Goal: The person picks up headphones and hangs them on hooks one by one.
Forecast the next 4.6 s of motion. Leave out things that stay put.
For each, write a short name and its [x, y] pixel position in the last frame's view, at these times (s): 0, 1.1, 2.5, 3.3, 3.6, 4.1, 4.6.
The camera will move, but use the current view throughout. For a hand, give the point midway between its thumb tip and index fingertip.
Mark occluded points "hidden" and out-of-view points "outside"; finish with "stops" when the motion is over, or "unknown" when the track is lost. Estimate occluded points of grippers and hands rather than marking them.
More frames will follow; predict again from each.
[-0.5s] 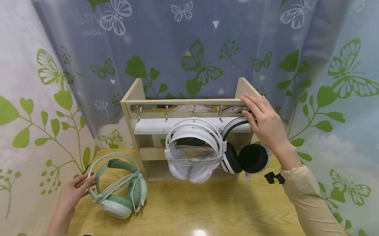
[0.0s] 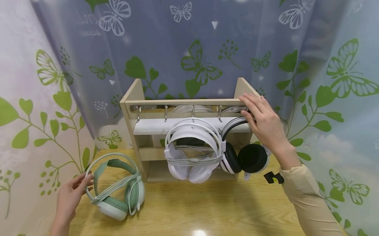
mint green and white headphones: [116, 187] [108, 191] [101, 185] [109, 177] [113, 173] [117, 169] [119, 166]
left hand: [96, 170] [90, 169] [79, 163] [88, 153] [93, 149] [97, 144] [100, 141]

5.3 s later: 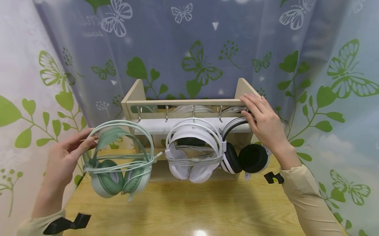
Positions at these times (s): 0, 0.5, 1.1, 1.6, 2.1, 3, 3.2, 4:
mint green and white headphones: [119, 160] [125, 156] [123, 154] [129, 153] [133, 154] [137, 152] stops
left hand: [100, 134] [107, 130] [106, 129] [112, 129] [116, 130] [120, 132] stops

